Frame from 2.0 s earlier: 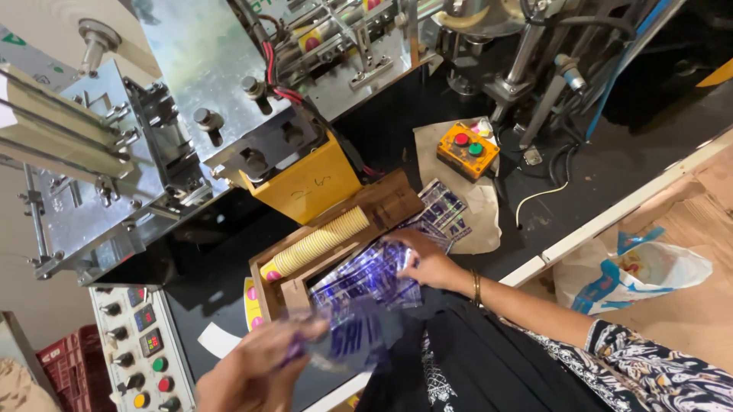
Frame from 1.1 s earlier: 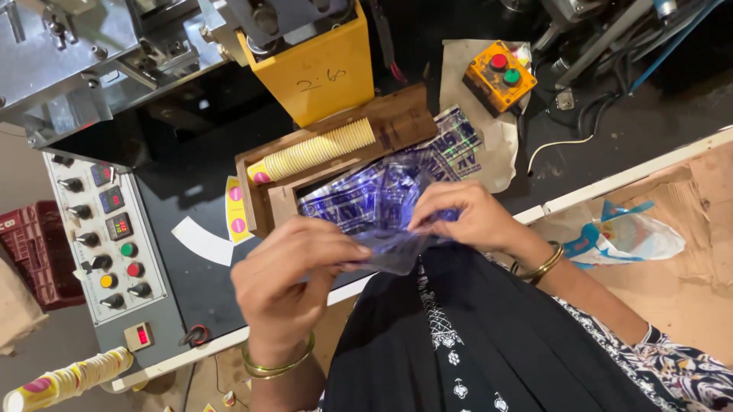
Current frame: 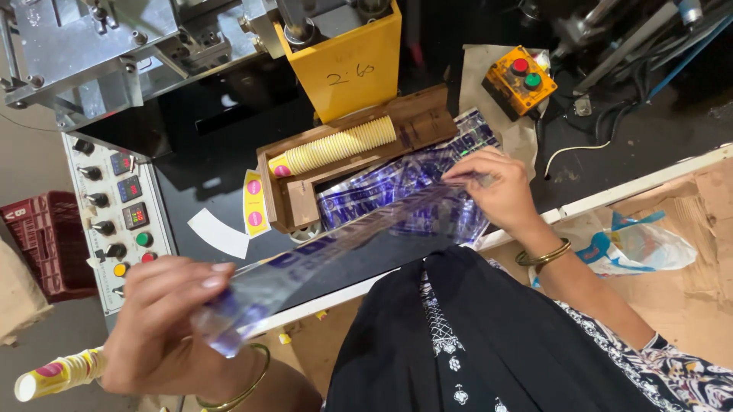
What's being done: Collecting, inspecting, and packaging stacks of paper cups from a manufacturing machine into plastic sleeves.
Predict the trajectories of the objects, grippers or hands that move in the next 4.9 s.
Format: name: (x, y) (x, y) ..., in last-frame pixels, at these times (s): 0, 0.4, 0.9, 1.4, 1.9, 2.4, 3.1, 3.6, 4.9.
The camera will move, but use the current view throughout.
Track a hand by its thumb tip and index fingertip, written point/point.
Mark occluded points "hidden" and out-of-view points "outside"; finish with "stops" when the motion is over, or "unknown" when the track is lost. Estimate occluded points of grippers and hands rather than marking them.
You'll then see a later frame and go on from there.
clear plastic sleeve with purple print: (332, 250) (357, 206) (386, 193) (379, 204) (407, 208) (410, 200) (401, 196) (422, 214) (410, 203)
left hand: (224, 276)/(205, 269) (188, 245)/(177, 247) (234, 222)/(222, 222) (258, 222)/(228, 243) (318, 213)/(309, 196) (317, 213)/(309, 204) (325, 219)/(314, 202) (336, 227)/(329, 216) outside
right hand: (465, 181)/(452, 173) (499, 148)/(497, 142) (530, 138)/(531, 142) (548, 122)/(526, 154) (508, 173)/(502, 169) (521, 164)/(521, 164) (485, 179)/(484, 160) (511, 172)/(504, 173) (512, 200)/(517, 176)

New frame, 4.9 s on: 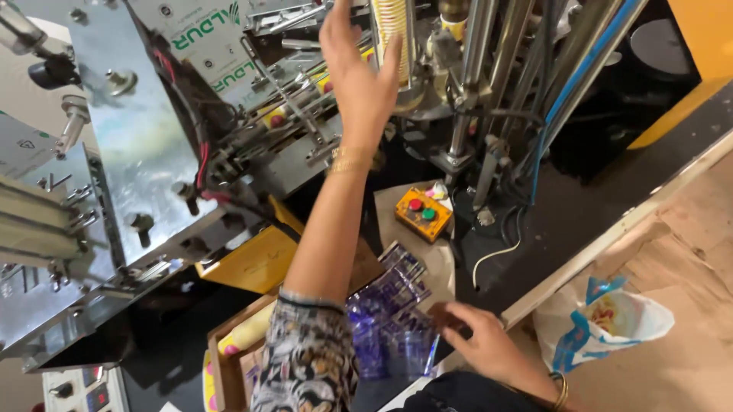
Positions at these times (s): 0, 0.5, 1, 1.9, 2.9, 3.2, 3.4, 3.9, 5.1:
short stack of yellow paper cups: (392, 32) hidden hidden (377, 351) (414, 290) (420, 280) (418, 278) (386, 303) (344, 273)
single yellow paper cup: hidden hidden hidden hidden hidden hidden hidden (365, 302) outside
left hand: (396, 41)/outside (399, 10)/outside unknown
right hand: (447, 331)/(445, 307) (459, 320)/(450, 306) (485, 296)/(475, 273) (384, 370)/(370, 322) (415, 307)/(409, 281) (423, 296)/(420, 270) (420, 293)/(417, 268) (396, 322)/(390, 284) (358, 276)/(359, 254)

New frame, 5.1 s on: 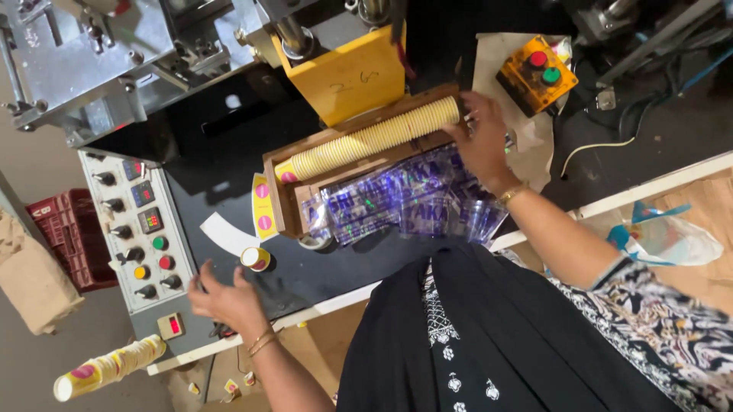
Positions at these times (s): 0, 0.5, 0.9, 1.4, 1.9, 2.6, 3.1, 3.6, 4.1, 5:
clear plastic sleeve with purple print: (401, 204) (401, 204) (401, 204) (401, 204) (401, 204) (460, 227) (562, 379) hidden (379, 411) (322, 264)
short stack of yellow paper cups: (431, 117) (426, 114) (421, 116) (487, 129) (406, 161) (408, 172) (391, 178) stops
left hand: (246, 267)/(213, 259) (399, 143)/(392, 121) (411, 136)/(401, 107) (380, 154)/(371, 133) (414, 210)/(410, 189) (413, 187)/(426, 162) (467, 243)/(465, 199) (365, 225)/(367, 212) (308, 227)/(303, 219) (158, 255)/(171, 256)
right hand: (442, 126)/(452, 99) (431, 126)/(449, 93) (416, 140)/(411, 107) (481, 147)/(489, 116) (410, 178)/(401, 149) (480, 217)/(481, 191) (483, 227)/(483, 215) (518, 177)/(520, 168) (600, 103)/(587, 104) (457, 140)/(449, 143)

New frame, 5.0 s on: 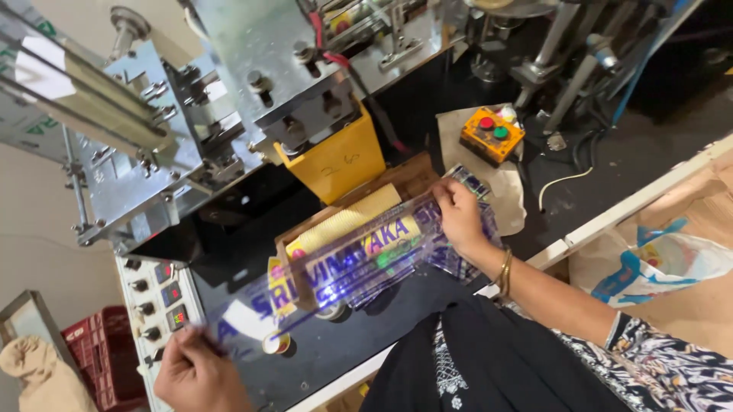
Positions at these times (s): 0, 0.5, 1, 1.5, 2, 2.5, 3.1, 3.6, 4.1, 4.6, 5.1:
clear plastic sleeve with purple print: (332, 269) (383, 275) (482, 297) (522, 283) (573, 298) (568, 283) (477, 239) (456, 246) (430, 249) (456, 285) (492, 197)
long stack of yellow paper cups: (341, 225) (341, 225) (341, 225) (341, 225) (341, 225) (341, 225) (349, 218) (352, 215) (347, 233) (371, 314) (485, 316)
left hand: (197, 330)/(207, 330) (260, 328)/(254, 343) (477, 282)/(469, 287) (524, 291)/(528, 265) (558, 290)/(555, 291) (629, 342)/(608, 285) (312, 251)/(310, 247) (297, 251)/(290, 237) (287, 248)/(277, 223) (326, 227)/(332, 195) (470, 215)/(462, 167)
right hand: (435, 190)/(429, 194) (498, 180)/(491, 189) (485, 290)/(486, 271) (546, 282)/(545, 267) (611, 301)/(606, 301) (610, 237)/(599, 230) (447, 186)/(447, 188) (402, 190)/(402, 202) (427, 221)/(425, 232) (461, 262)/(450, 260) (479, 143)/(497, 135)

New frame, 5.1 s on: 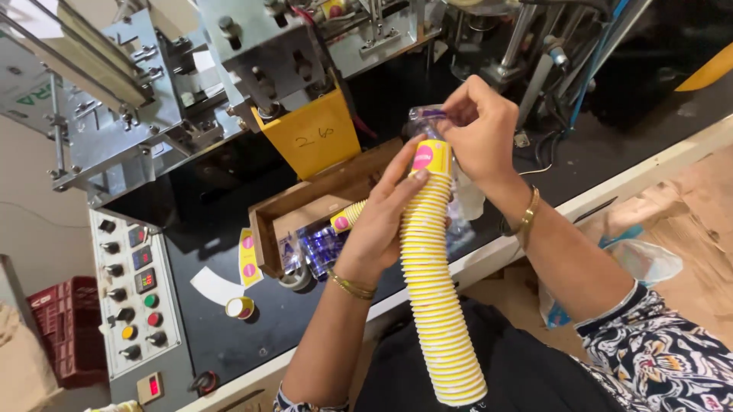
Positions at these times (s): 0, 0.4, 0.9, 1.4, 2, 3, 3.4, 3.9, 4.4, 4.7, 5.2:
clear plastic sleeve with purple print: (449, 172) (424, 142) (465, 218) (490, 276) (485, 269) (463, 285) (469, 267) (465, 262) (458, 269) (446, 269) (438, 288)
long stack of yellow paper cups: (431, 275) (451, 263) (481, 238) (501, 273) (498, 270) (467, 284) (469, 268) (464, 262) (458, 269) (445, 269) (439, 291)
left hand: (418, 174)/(419, 136) (417, 182)/(406, 163) (474, 333)/(455, 328) (528, 259)/(523, 257) (485, 287)/(492, 261) (464, 264)/(474, 270) (477, 281)/(478, 265) (463, 261)/(474, 247) (464, 273)/(461, 271) (455, 270)/(452, 266) (454, 311)/(438, 265)
right hand: (436, 118)/(451, 110) (483, 176)/(471, 168) (554, 321)/(546, 326) (543, 295)/(558, 284) (544, 248)/(516, 234) (489, 310)/(482, 301) (481, 264)/(486, 255) (483, 264)/(492, 255) (482, 272)/(489, 260) (470, 286)/(484, 278) (461, 296)/(466, 295)

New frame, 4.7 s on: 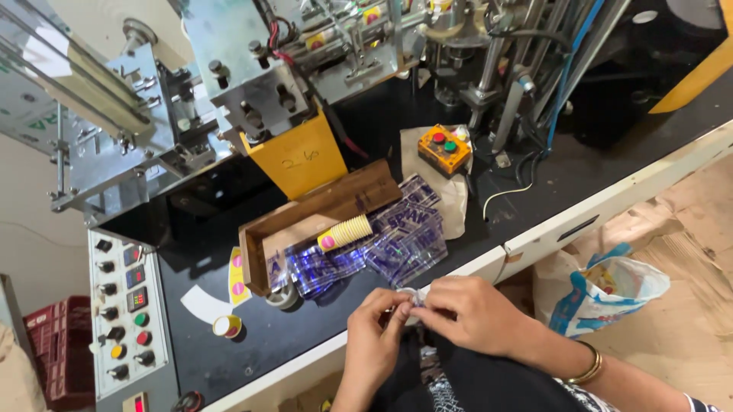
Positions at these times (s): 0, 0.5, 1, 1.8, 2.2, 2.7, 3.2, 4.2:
clear plastic sleeve with purple print: (412, 301) (403, 321) outside outside outside hidden hidden hidden
long stack of yellow paper cups: (409, 302) (404, 323) outside outside outside hidden hidden hidden
short stack of yellow paper cups: (345, 233) (345, 233) (345, 233) (345, 233) (345, 233) (345, 233) (320, 213) (275, 197)
left hand: (410, 305)/(408, 300) (404, 346)/(388, 301) outside outside outside (287, 284)/(286, 271) (333, 238)/(350, 212) (411, 74)/(373, 24)
right hand: (420, 321)/(434, 314) (412, 331)/(418, 330) (430, 251)/(427, 251) (451, 189)/(431, 191) (427, 283)/(395, 270) (388, 240)/(390, 221) (389, 268)/(390, 250) (414, 262)/(410, 248)

